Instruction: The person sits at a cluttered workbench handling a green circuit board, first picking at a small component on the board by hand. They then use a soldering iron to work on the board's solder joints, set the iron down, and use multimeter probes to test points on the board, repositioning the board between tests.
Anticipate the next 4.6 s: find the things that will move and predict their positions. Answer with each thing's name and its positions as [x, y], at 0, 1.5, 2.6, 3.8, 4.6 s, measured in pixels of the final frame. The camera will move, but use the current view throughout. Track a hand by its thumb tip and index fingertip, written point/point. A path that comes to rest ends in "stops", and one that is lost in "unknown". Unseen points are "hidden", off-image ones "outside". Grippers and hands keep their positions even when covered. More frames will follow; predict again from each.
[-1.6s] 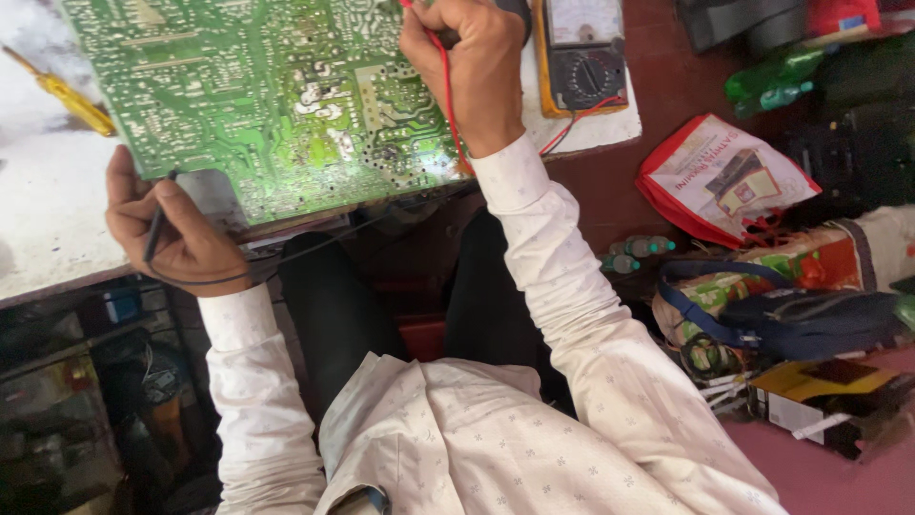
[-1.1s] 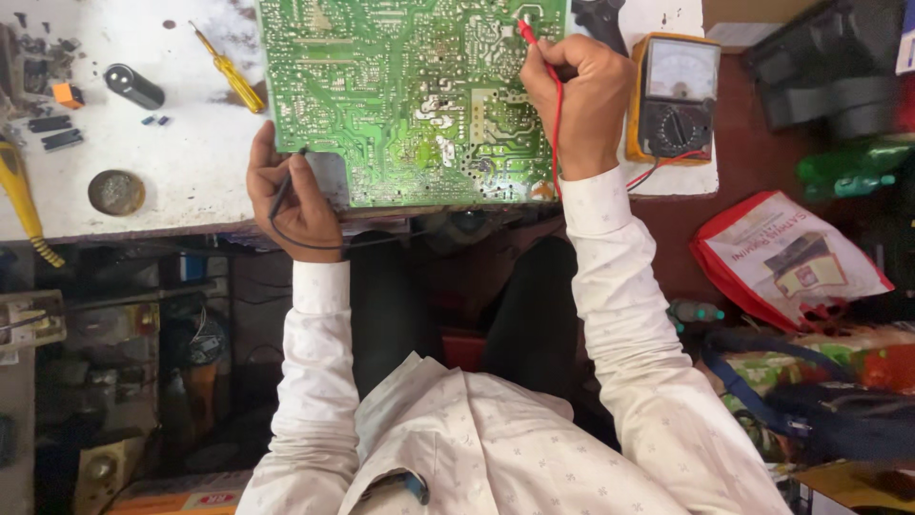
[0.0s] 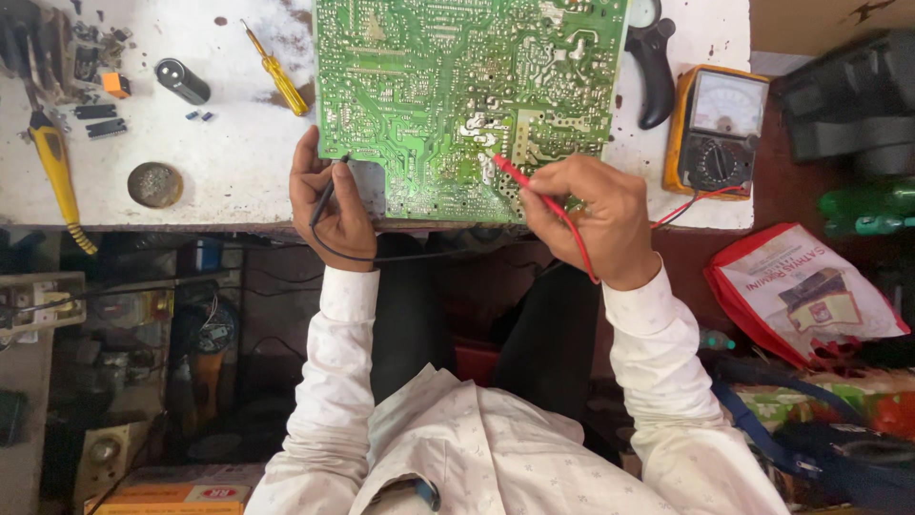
red multimeter probe: [513, 173] [526, 42] hidden [707, 120] [613, 221]
black multimeter probe: [326, 195] [321, 198] [306, 201] [312, 200] [321, 194]
left hand: [339, 167]/[342, 167] [338, 169]/[342, 170] [321, 175]/[313, 179] [327, 170]/[333, 178] [338, 166]/[343, 172]
right hand: [527, 190]/[544, 182] [524, 61]/[537, 62] [514, 72]/[533, 85] [722, 145]/[732, 130] [614, 235]/[632, 230]

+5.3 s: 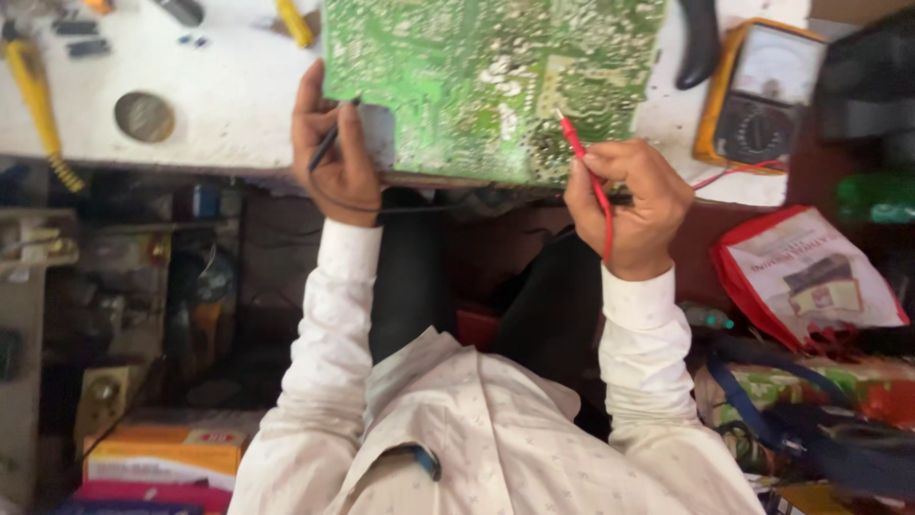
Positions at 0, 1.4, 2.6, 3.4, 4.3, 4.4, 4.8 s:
red multimeter probe: [573, 139] [537, 142] [589, 76] outside [822, 81] [816, 113] [786, 125]
black multimeter probe: [326, 142] [323, 143] [325, 146] [324, 146] [308, 149] stops
left hand: [347, 111]/[352, 118] [343, 115]/[346, 120] [344, 115]/[347, 118] [341, 118]/[338, 115] [328, 120]/[321, 127] stops
right hand: [581, 158]/[600, 163] [545, 161]/[565, 158] [591, 94]/[611, 94] [559, 11]/[574, 6] [773, 102]/[784, 86] [768, 125]/[783, 113] [754, 135]/[771, 117]

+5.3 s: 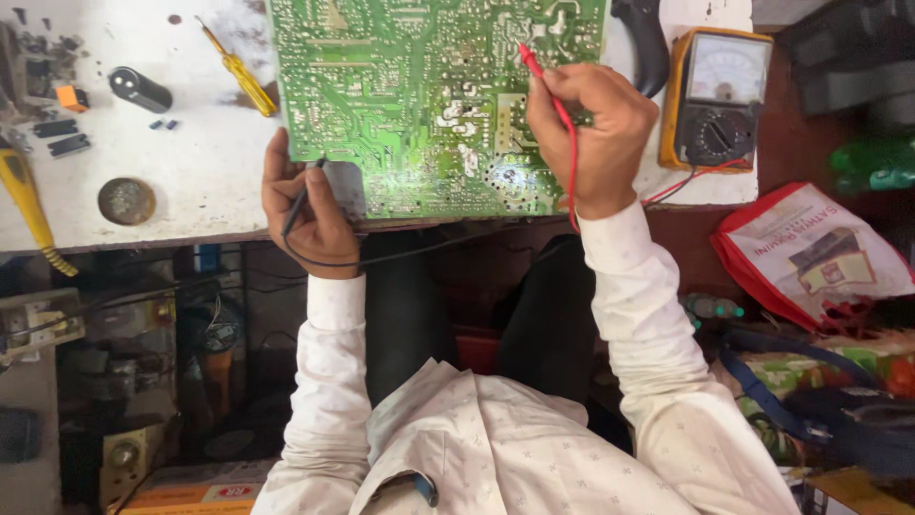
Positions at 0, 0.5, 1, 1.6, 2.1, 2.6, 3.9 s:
red multimeter probe: [533, 66] [507, 32] [505, 30] [500, 33] [501, 29] [508, 26] [663, 142]
left hand: [313, 173]/[315, 171] [314, 173]/[315, 170] [308, 172]/[312, 178] [299, 178]/[294, 188] [303, 176]/[307, 182] [316, 173]/[320, 175] [320, 164]/[322, 173]
right hand: [537, 79]/[552, 76] [506, 48]/[520, 47] [502, 50]/[514, 49] [491, 54]/[511, 63] [498, 56]/[510, 59] [506, 41]/[522, 50] [673, 172]/[669, 162]

